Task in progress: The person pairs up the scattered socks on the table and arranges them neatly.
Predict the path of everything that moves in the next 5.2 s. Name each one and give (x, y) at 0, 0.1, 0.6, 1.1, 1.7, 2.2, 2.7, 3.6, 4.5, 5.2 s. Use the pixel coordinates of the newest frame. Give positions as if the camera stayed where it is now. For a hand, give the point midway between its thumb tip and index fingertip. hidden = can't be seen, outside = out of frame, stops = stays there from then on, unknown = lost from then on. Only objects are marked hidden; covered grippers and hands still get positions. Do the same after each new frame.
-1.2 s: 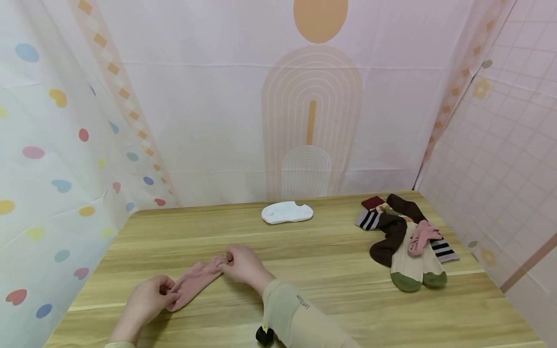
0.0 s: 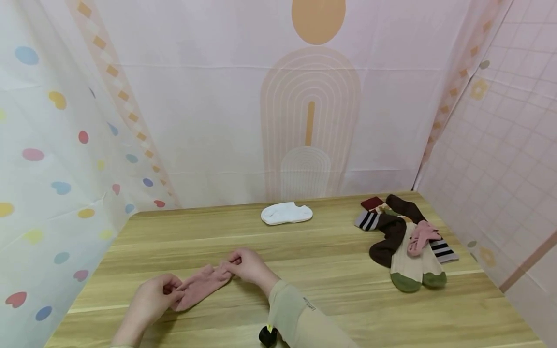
pink ankle sock: (203, 286) (204, 286) (210, 281) (218, 271) (243, 262) (262, 253) (275, 247) (287, 235) stops
left hand: (173, 289) (172, 289) (177, 281) (185, 267) (207, 259) (228, 248) (242, 242) (256, 230) (258, 228) (253, 228)
right hand: (214, 263) (217, 264) (224, 261) (235, 254) (257, 246) (276, 240) (287, 236) (297, 228) stops

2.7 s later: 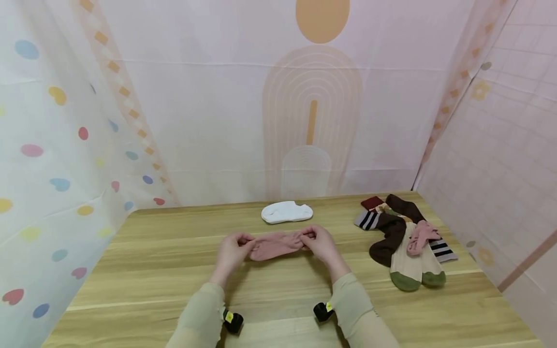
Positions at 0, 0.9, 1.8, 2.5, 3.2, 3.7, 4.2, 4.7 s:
pink ankle sock: (276, 246) (288, 234) stops
left hand: (243, 240) (256, 229) (258, 226) (254, 227) (253, 229) (261, 233) (281, 242) (295, 248)
right hand: (288, 235) (297, 227) (299, 227) (300, 228) (310, 231) (322, 234) (339, 237) (360, 240)

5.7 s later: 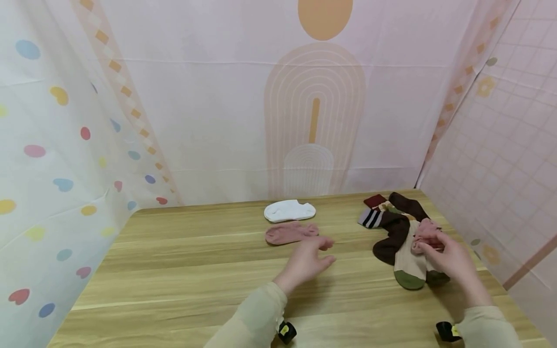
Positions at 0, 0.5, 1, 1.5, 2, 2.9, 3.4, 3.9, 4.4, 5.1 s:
pink ankle sock: (426, 230) (426, 230) (426, 230) (426, 230) (423, 234) (416, 244) (411, 251) (406, 256) (402, 262) (394, 261)
left hand: (321, 248) (331, 253) (340, 257) (347, 261) (351, 265) (357, 264) (370, 263) (380, 264) (381, 267) (371, 262)
right hand: (405, 240) (419, 240) (427, 235) (421, 231) (415, 229) (412, 240) (406, 246) (401, 256) (394, 262) (386, 258)

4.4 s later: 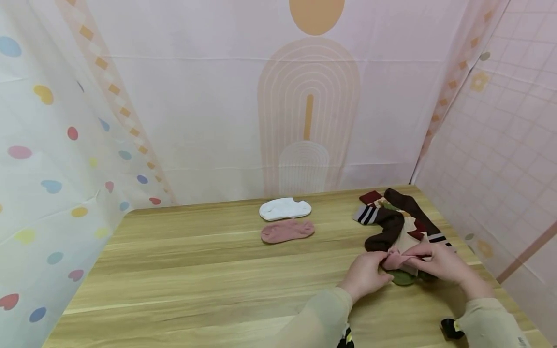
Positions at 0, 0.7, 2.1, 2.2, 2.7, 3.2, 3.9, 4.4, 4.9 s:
pink ankle sock: (397, 260) (389, 258) (379, 258) (376, 258) (367, 259) (357, 264) (356, 263) (346, 257) (342, 255)
left hand: (377, 264) (367, 260) (348, 250) (345, 249) (330, 243) (325, 249) (326, 252) (316, 248) (311, 248)
right hand: (389, 259) (382, 255) (375, 255) (374, 255) (361, 251) (350, 257) (350, 256) (348, 249) (348, 256)

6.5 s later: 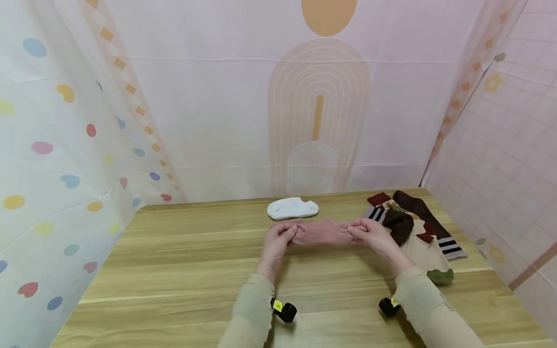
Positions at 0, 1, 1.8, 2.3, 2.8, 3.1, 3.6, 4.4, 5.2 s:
pink ankle sock: (322, 232) (298, 223) (295, 227) (295, 227) (295, 228) (296, 228) (295, 223) (291, 219) (288, 220)
right hand: (334, 227) (308, 218) (303, 222) (299, 217) (291, 233) (291, 238) (292, 234) (288, 229) (284, 230)

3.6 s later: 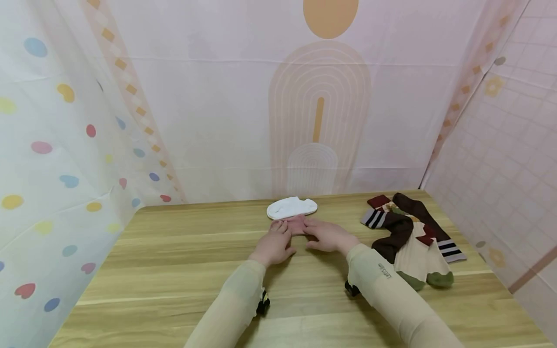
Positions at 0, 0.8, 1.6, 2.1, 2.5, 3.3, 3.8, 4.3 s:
left hand: (280, 238) (277, 232) (272, 233) (271, 238) (276, 232) (274, 237) (280, 244) (290, 248)
right hand: (292, 236) (288, 230) (284, 232) (285, 232) (288, 229) (320, 228) (340, 229) (360, 222)

